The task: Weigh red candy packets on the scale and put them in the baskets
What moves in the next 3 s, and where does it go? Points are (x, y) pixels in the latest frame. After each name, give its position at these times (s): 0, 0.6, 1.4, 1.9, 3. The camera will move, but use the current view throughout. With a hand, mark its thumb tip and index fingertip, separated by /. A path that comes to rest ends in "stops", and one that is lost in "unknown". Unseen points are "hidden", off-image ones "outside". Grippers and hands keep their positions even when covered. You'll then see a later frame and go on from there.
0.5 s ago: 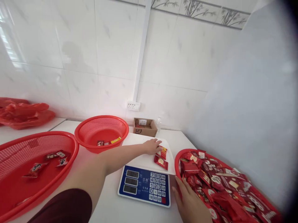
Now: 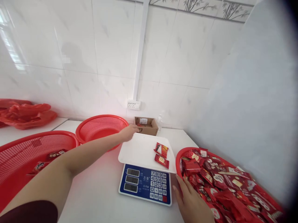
red and yellow candy packet: (162, 149) (163, 150) (126, 131) hidden hidden
left hand: (133, 133)/(139, 133) (161, 146)/(159, 141) (129, 130)/(128, 130) (151, 158)/(153, 143) (132, 136)/(138, 135)

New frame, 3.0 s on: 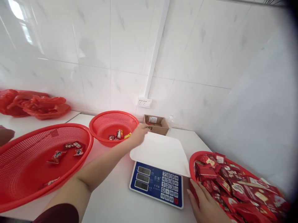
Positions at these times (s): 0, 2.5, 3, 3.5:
left hand: (144, 134)/(150, 133) outside/(190, 196) outside (180, 169)/(189, 176)
right hand: (193, 192)/(190, 181) (190, 183)/(165, 179) unknown

